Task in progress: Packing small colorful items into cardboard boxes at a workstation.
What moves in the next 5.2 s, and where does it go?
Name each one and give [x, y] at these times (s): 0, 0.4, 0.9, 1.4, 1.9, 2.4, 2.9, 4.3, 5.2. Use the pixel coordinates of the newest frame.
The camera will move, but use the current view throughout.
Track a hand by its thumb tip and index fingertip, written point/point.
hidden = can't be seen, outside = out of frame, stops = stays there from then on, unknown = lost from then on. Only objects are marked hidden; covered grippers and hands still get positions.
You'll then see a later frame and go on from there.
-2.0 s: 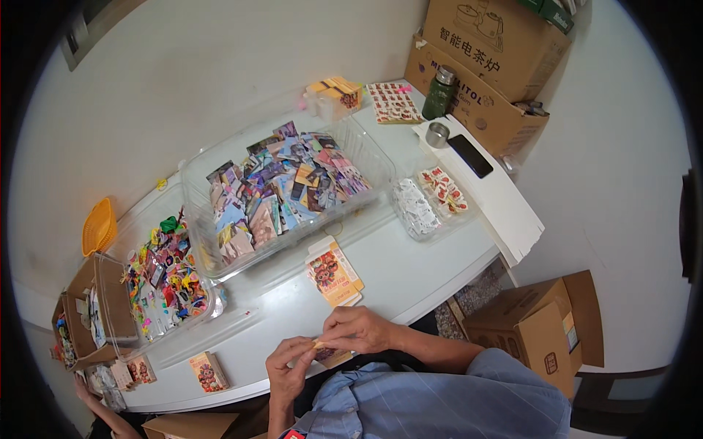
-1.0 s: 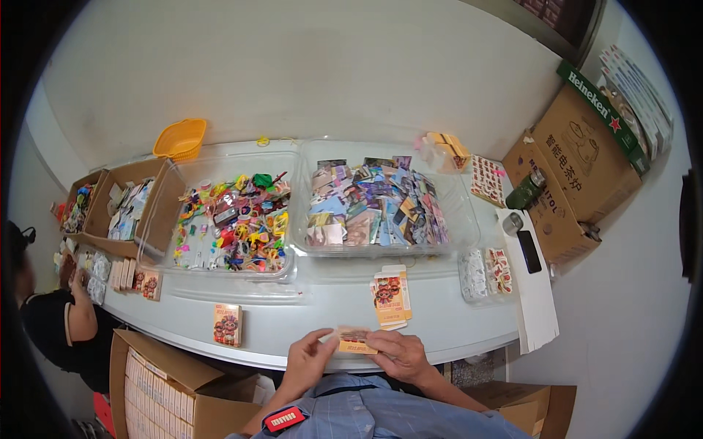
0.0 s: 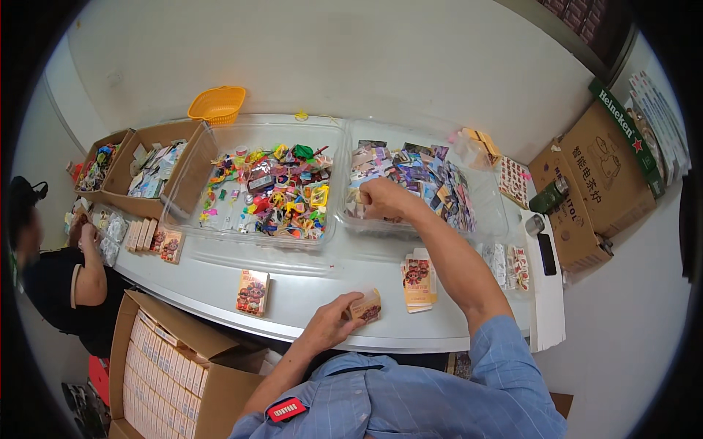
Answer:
mauve picture card: [358, 204] [410, 211] [378, 285] [373, 291] [373, 296] [367, 296] [366, 296] [377, 300] [369, 297]
left hand: [361, 324]/[359, 298] [359, 324]/[350, 298] [365, 324]/[357, 296] [365, 321]/[359, 290] [366, 322]/[354, 292] [361, 320]/[348, 292] [359, 320]/[346, 290] [368, 321]/[360, 294] [360, 321]/[350, 291]
right hand: [372, 213]/[369, 203] [419, 221]/[422, 187] [395, 290]/[392, 276] [392, 290]/[381, 280] [435, 261]/[434, 254] [531, 259]/[533, 254] [517, 273]/[522, 260] [395, 295]/[393, 292] [503, 262]/[504, 246]

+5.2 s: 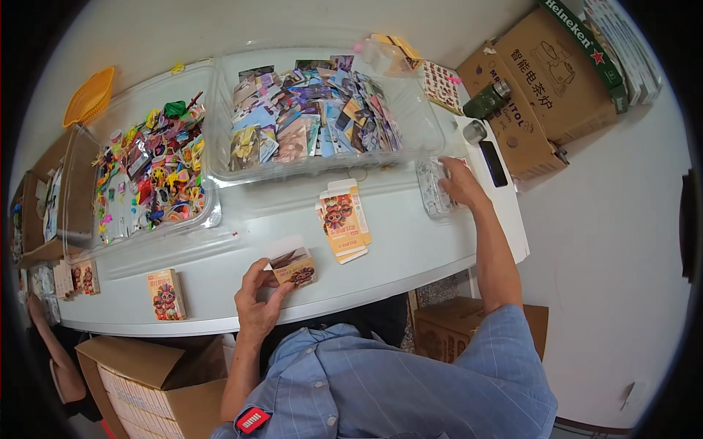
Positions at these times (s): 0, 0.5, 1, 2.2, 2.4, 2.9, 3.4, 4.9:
left hand: [288, 287]/[264, 258] [286, 286]/[261, 256] [287, 287]/[262, 255] [288, 285]/[263, 255] [289, 287]/[265, 257] [295, 287]/[272, 262] [289, 286]/[265, 259] [297, 288]/[278, 265]
right hand: [441, 176]/[440, 158] [439, 179]/[440, 174] [441, 164]/[444, 161] [457, 172]/[457, 182] [435, 186]/[437, 196] [314, 264]/[308, 254] [459, 171]/[459, 168] [306, 266]/[303, 257]

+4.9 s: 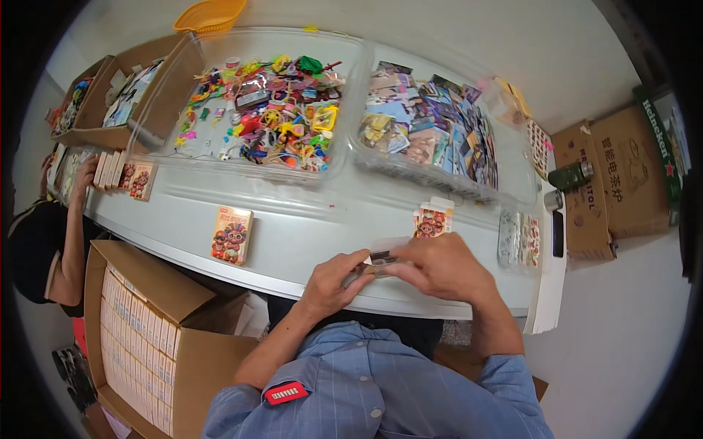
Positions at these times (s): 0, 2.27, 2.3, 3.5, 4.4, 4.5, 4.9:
orange printed small carton: [373, 268] [373, 249] [373, 249] [378, 258] stops
yellow toy packet: [324, 117] [376, 245] [377, 247] [375, 259] hidden hidden hidden
left hand: [370, 279]/[366, 251] [364, 265]/[359, 239] [364, 265]/[360, 239] [359, 273]/[357, 239] [360, 263]/[365, 250] [359, 262]/[366, 250] [362, 270]/[368, 255]
right hand: [400, 262]/[399, 253] [404, 250]/[392, 240] [404, 251]/[391, 242] [396, 249]/[391, 238] [384, 262]/[379, 247] [385, 261]/[380, 248] [387, 267]/[384, 252]

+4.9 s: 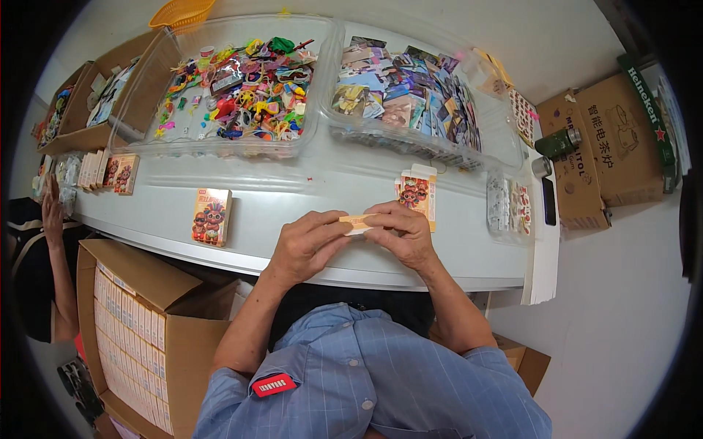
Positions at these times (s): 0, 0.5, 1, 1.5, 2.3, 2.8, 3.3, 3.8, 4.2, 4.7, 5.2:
orange printed small carton: [356, 227] [356, 240] [357, 246] [355, 259] [348, 250] [202, 207] stops
orange printed small carton: [416, 194] [416, 194] [416, 194] [416, 194] [416, 194] [416, 194] [416, 199] [431, 197] [453, 195] [367, 249] [364, 253]
left hand: [343, 242]/[347, 225] [347, 233]/[351, 222] [350, 233]/[354, 229] [352, 254]/[355, 237] [358, 262]/[345, 223] [214, 212]/[190, 190] [315, 228]/[299, 203] [347, 239]/[339, 220] [356, 235]/[350, 214] [381, 274]/[395, 216] [372, 289]/[384, 232]
right hand: [369, 238]/[365, 222] [370, 238]/[367, 228] [374, 236]/[368, 230] [370, 252]/[367, 239] [365, 238]/[362, 229] [414, 205]/[441, 182] [403, 212]/[447, 184] [428, 205]/[431, 199] [459, 205]/[453, 202] [383, 251]/[361, 246] [388, 266]/[389, 241]

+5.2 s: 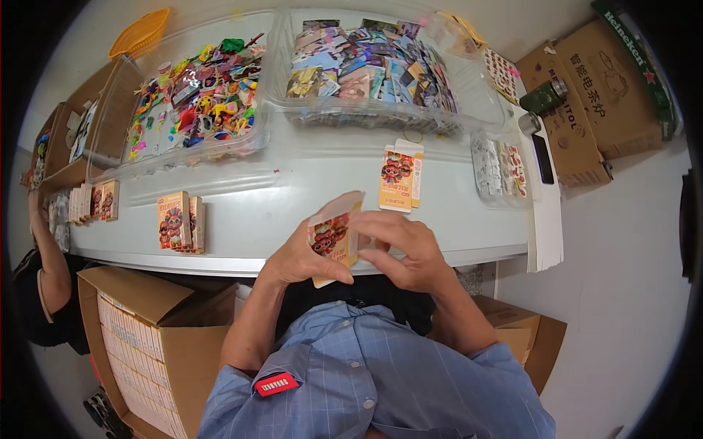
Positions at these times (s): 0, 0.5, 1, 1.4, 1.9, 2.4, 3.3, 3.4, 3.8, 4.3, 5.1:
orange printed small carton: [334, 238] [344, 241] [354, 232] [345, 226] [345, 229] [349, 243] [349, 250] [348, 251] [347, 250] [348, 251] [331, 240]
left hand: [350, 275]/[360, 213] [367, 284]/[358, 199] [348, 229]/[335, 198] [331, 222]/[315, 187] [332, 232]/[324, 199] [336, 243]/[336, 221] [339, 239]/[339, 225] [338, 238]/[338, 226] [336, 233]/[339, 228] [337, 247]/[340, 233] [313, 231]/[312, 214]
right hand: [366, 248]/[360, 221] [353, 258]/[357, 236] [361, 216]/[355, 218] [354, 224]/[361, 191] [359, 234]/[365, 195] [363, 236]/[364, 225] [361, 238]/[356, 226] [362, 237]/[355, 227] [362, 233]/[355, 227] [362, 249]/[357, 232] [357, 264]/[356, 257]

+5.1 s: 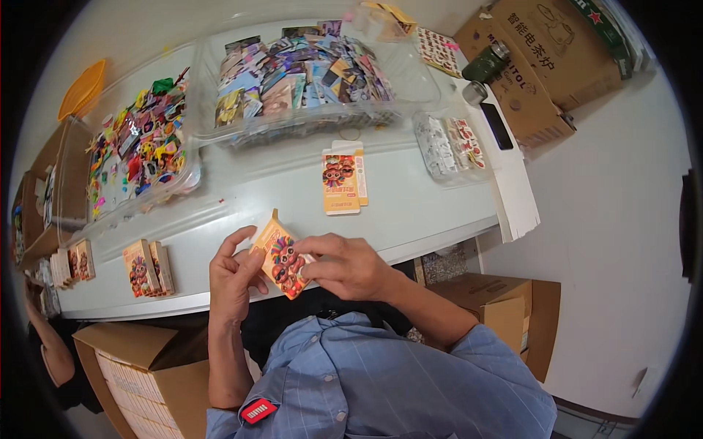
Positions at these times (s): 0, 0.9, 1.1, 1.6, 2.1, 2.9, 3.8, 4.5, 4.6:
orange printed small carton: [282, 258] [275, 238] [275, 236] [275, 234] [282, 237] [285, 238] [280, 239] [292, 238] [292, 239]
left hand: [263, 253]/[261, 236] [271, 256]/[244, 240] [271, 255]/[245, 238] [272, 254]/[246, 237] [277, 257]/[252, 238] [280, 259]/[257, 241] [275, 259]/[248, 238] [287, 256]/[265, 235] [287, 256]/[266, 235]
right hand: [312, 276]/[306, 270] [457, 165]/[444, 145] [456, 163]/[449, 149] [464, 150]/[466, 148] [454, 144]/[453, 149] [355, 186]/[352, 180] [469, 135]/[473, 137] [301, 222]/[288, 211] [294, 232]/[279, 220]

